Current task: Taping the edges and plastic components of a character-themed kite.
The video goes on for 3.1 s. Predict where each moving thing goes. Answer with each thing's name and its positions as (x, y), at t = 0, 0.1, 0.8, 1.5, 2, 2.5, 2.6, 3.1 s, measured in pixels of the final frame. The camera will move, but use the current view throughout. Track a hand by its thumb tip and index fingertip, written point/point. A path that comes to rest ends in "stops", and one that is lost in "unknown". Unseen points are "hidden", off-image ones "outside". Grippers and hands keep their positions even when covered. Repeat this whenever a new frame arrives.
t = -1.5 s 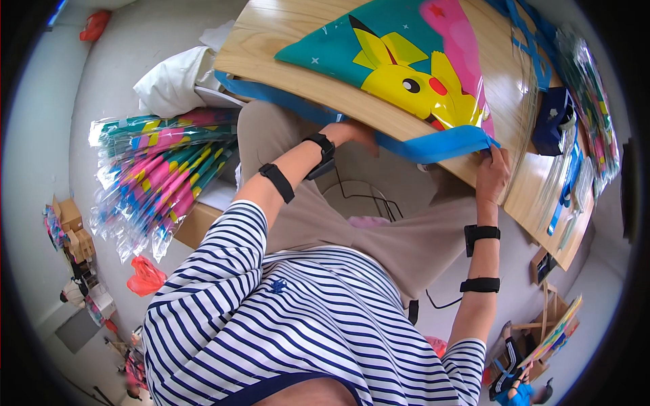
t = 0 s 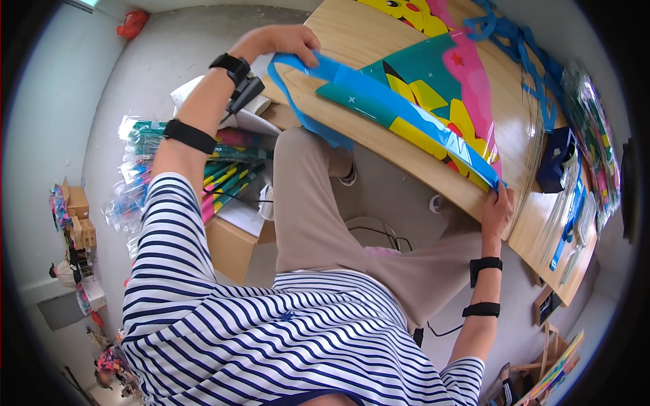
long blue ribbon strip: (391, 101) (391, 114) (389, 118) (391, 121) (401, 125) (406, 127) stops
left hand: (315, 67)/(307, 64) (315, 78)/(307, 74) (320, 92)/(310, 85) (318, 92)/(315, 81) (329, 90)/(331, 92) (337, 96)/(324, 90) stops

